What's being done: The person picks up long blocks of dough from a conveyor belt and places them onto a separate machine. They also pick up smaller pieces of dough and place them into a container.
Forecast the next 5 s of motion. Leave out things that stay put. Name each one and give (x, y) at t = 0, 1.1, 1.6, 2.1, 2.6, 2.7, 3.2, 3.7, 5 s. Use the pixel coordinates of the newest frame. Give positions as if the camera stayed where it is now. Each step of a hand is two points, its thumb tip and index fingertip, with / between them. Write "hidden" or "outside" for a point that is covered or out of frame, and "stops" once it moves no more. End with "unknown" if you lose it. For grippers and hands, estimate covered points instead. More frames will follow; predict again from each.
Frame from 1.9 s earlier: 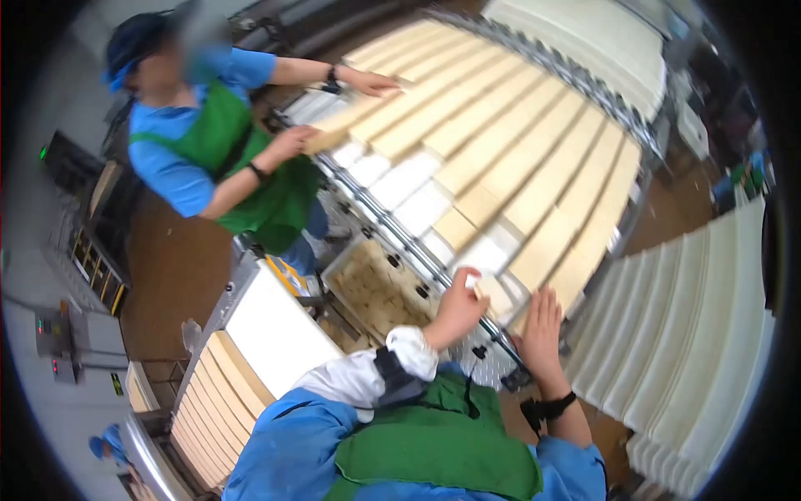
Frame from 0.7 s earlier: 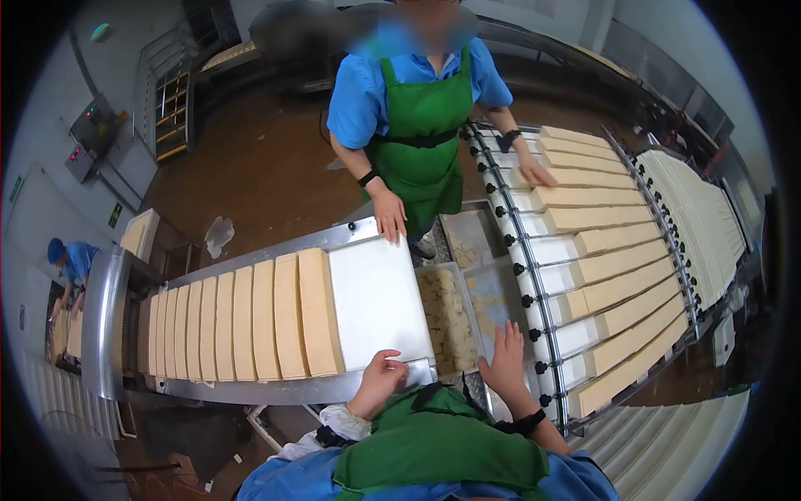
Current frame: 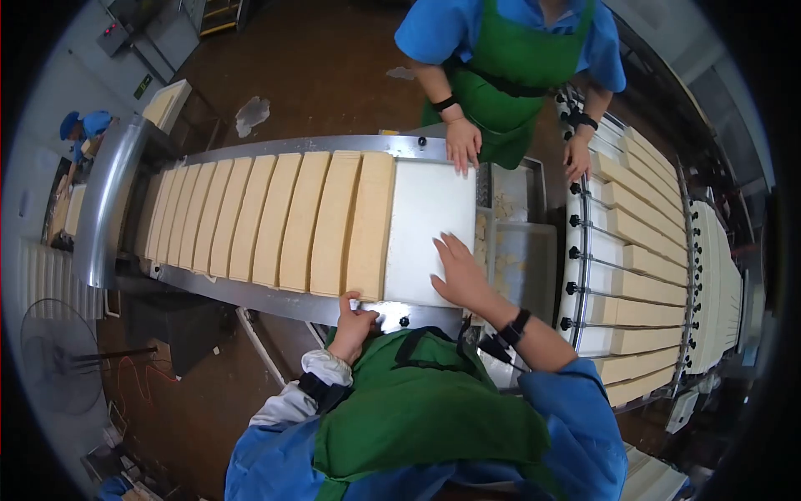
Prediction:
long dough block: (370, 225) (395, 231) (445, 253) (542, 270) (601, 238) (607, 237) (621, 244) (636, 251) (632, 257)
long dough block: (300, 222) (300, 222) (300, 222) (300, 222) (300, 222) (300, 222) (300, 222) (300, 222) (368, 226)
left hand: (377, 314)/(360, 295) (384, 293)/(377, 271) (406, 296)/(388, 253) (488, 287)/(481, 249) (581, 241)/(581, 199) (595, 242)/(590, 202) (579, 224)/(572, 209) (581, 238)/(584, 215) (375, 298)/(342, 276)
right hand: (435, 276)/(438, 240) (395, 180)/(415, 161) (479, 260)/(491, 220) (571, 280)/(578, 254) (615, 246)/(618, 233) (615, 247)/(631, 237) (597, 241)/(605, 242) (604, 263)/(622, 249) (429, 237)/(431, 202)

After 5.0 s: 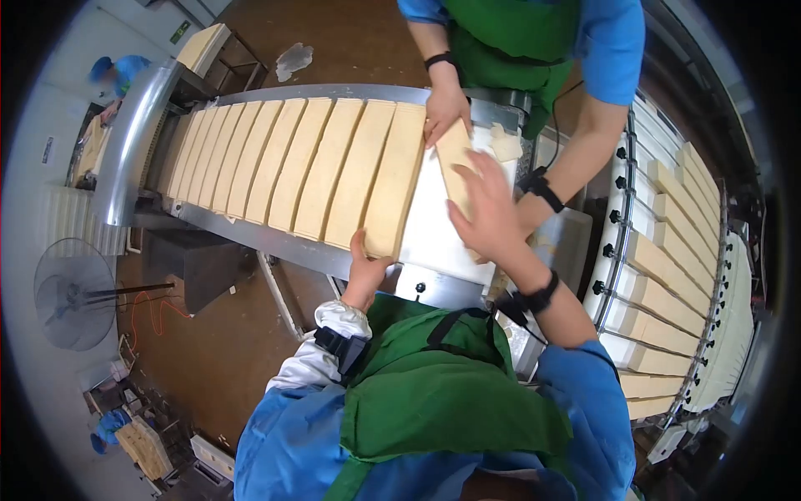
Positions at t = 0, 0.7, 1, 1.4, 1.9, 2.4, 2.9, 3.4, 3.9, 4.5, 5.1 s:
long dough block: (394, 182) (389, 189) (403, 189) (469, 212) (606, 313) (627, 362) (637, 365) (648, 368) (660, 346) (646, 372) (646, 372)
long dough block: hidden hidden hidden hidden hidden hidden hidden hidden (418, 206) (418, 206) (399, 178)
left hand: (390, 257)/(360, 230) (390, 260)/(378, 227) (401, 255)/(388, 225) (418, 260)/(414, 212) (536, 312)/(551, 272) (595, 378)/(605, 343) (598, 353)/(596, 324) (591, 345)/(603, 318) (561, 306)/(572, 258) (497, 273)/(493, 232) (389, 260)/(361, 231)
right hand: (454, 202)/(461, 164) (401, 130)/(410, 113) (422, 134)/(438, 120) (503, 221)/(523, 172) (609, 328)/(626, 309) (623, 367)/(636, 343) (604, 370)/(611, 373) (606, 357)/(624, 352) (614, 317)/(643, 317) (629, 304)/(658, 307) (434, 171)/(436, 144)

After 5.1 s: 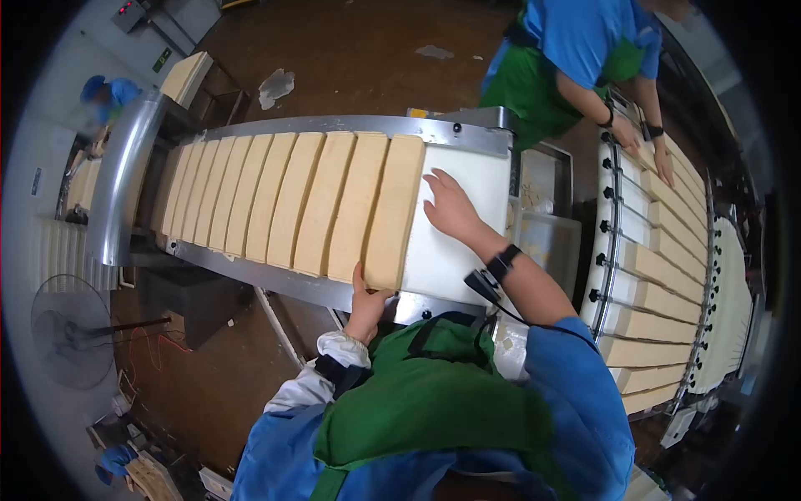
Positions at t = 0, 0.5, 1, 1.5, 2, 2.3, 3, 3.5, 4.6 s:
long dough block: (394, 213) (388, 217) (425, 229) (467, 254) (616, 384) (608, 400) (619, 399) (636, 404) hidden
left hand: (390, 293)/(360, 265) (389, 291)/(367, 256) (407, 290)/(379, 245) (418, 275)/(408, 239) (566, 390)/(577, 356) (572, 417)/(577, 389) (577, 399)/(579, 365) (575, 392)/(597, 367) (440, 304)/(429, 279)
right hand: (428, 204)/(428, 176) (395, 166)/(401, 148) (458, 177)/(484, 163) (504, 269)/(510, 241) (610, 391)/(627, 363) (603, 398)/(615, 371) (592, 401)/(596, 403) (588, 401)/(619, 383) (605, 282)/(639, 272)

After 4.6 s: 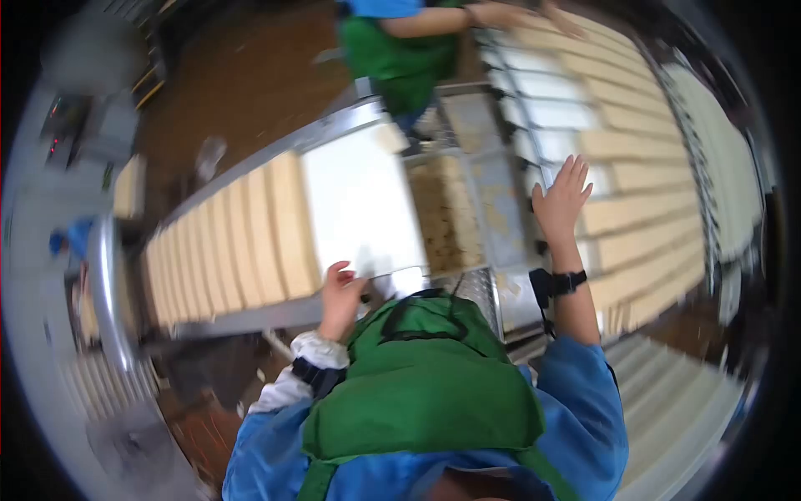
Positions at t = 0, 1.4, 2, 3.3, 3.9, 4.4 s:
long dough block: (290, 225) (347, 222) (379, 208) (600, 175) (611, 146) (628, 147)
left hand: (365, 281)/(349, 262) (339, 279)/(315, 250) (360, 255)/(339, 232) (525, 186)/(512, 157) (513, 187)/(487, 148) (451, 232)/(444, 212)
right hand: (538, 186)/(571, 157) (349, 163)/(372, 137) (419, 176)/(411, 160) (560, 190)/(583, 177) (566, 143)/(588, 127) (566, 140)/(592, 128)

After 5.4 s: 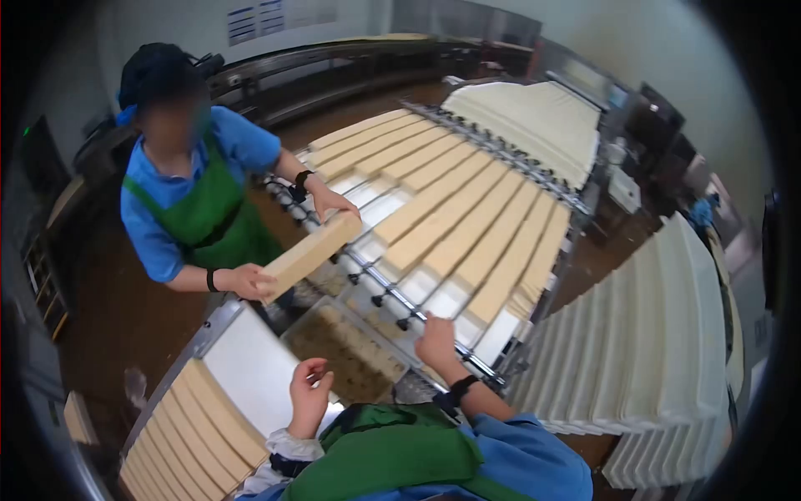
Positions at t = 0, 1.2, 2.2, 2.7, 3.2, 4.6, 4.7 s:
long dough block: (225, 411) (225, 411) (213, 418) (221, 420) (224, 416) (451, 349) (477, 359)
left hand: (331, 375)/(324, 363) (321, 389)/(312, 374) (263, 458)/(238, 457) (264, 459)/(244, 448) (261, 447)/(244, 441) (421, 405)/(412, 370) (453, 414)/(445, 384)
right hand: (420, 338)/(429, 314) (425, 337)/(431, 316) (230, 423)/(207, 410) (196, 391)/(189, 368) (197, 379)/(191, 362) (494, 326)/(483, 301) (514, 334)/(501, 309)

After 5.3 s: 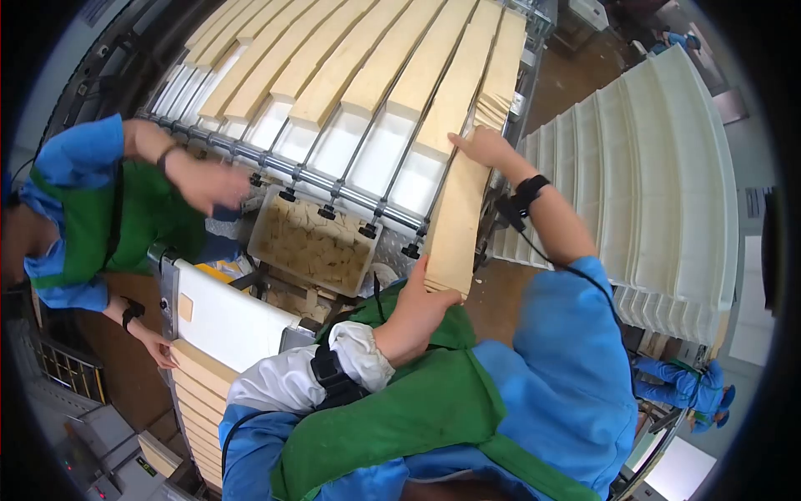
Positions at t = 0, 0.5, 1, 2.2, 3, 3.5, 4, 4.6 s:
long dough block: (458, 219) (461, 206) (462, 190) (470, 174) (472, 167) hidden hidden hidden
small dough piece: hidden hidden hidden (450, 232) (391, 236) hidden hidden hidden
left hand: (456, 298)/(443, 254) (459, 270)/(437, 235) (463, 257)/(442, 225) (449, 234)/(429, 227) (379, 238)/(368, 209) (262, 311)/(243, 297) (277, 397)/(260, 401) (278, 404)/(261, 395)
right hand: (451, 139)/(479, 137) (450, 126)/(475, 117) (468, 116)/(499, 104) (460, 249)/(469, 219) (424, 166)/(430, 147) (422, 157)/(434, 97) (233, 306)/(205, 291) (197, 360)/(180, 343)

